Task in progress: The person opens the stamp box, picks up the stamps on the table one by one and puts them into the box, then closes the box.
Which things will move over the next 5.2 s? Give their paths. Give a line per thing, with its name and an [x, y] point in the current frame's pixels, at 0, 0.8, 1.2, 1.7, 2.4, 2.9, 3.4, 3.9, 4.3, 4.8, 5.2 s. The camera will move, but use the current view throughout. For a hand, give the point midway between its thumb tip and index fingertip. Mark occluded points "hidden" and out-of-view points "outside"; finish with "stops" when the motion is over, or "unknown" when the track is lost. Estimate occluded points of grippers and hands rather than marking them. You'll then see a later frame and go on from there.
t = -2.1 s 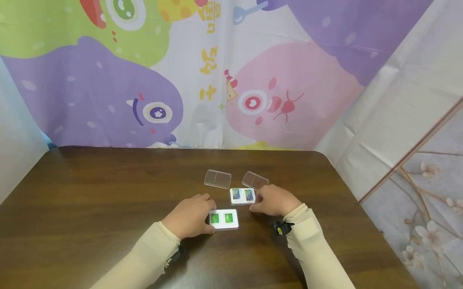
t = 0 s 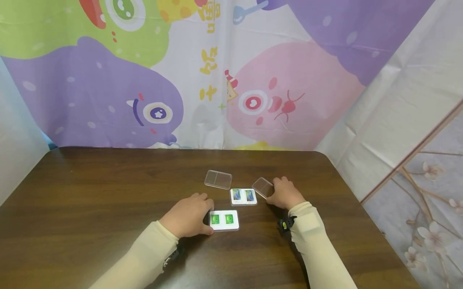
white box with green stamps: [224, 220] [224, 220] [224, 220] [224, 220] [224, 220] [224, 220] [224, 220] [224, 220] [224, 220] [224, 220] [215, 214]
clear plastic lid: [265, 189] [264, 189] [262, 181] [244, 192] [226, 217] [224, 218] [224, 219] [224, 219] [224, 219] [224, 219] [215, 214]
right hand: [267, 190] [266, 193] [263, 186] [245, 196] [230, 214] [228, 216] [231, 215] [241, 201] [243, 196] stops

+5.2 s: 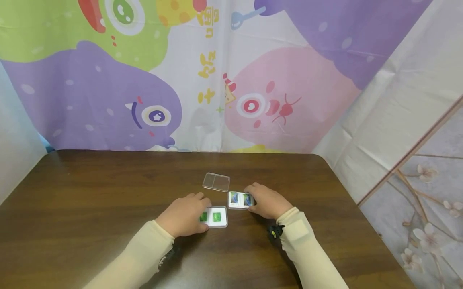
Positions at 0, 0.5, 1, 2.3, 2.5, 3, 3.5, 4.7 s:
white box with green stamps: [213, 217] [195, 204] [188, 192] stops
white box with blue stamps: [242, 200] [241, 200] [241, 201] [226, 214] [222, 216] [216, 221] stops
clear plastic lid: [213, 216] [195, 203] [188, 191] stops
clear plastic lid: [216, 182] [216, 182] [216, 182] [216, 182] [216, 182] [216, 182] [216, 182] [238, 196]
left hand: [207, 214] [190, 201] [184, 190] [202, 213] [205, 216] [204, 221] [202, 223] [202, 225]
right hand: [243, 198] [242, 198] [242, 198] [228, 207] [224, 210] [218, 214] [227, 200] [244, 194]

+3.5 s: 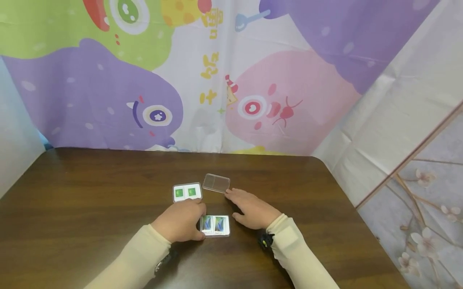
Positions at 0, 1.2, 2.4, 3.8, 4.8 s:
clear plastic lid: [216, 183] [238, 197] [241, 199] [216, 223] [216, 225]
right hand: [227, 201] [243, 195] [245, 198] [222, 222] [221, 222]

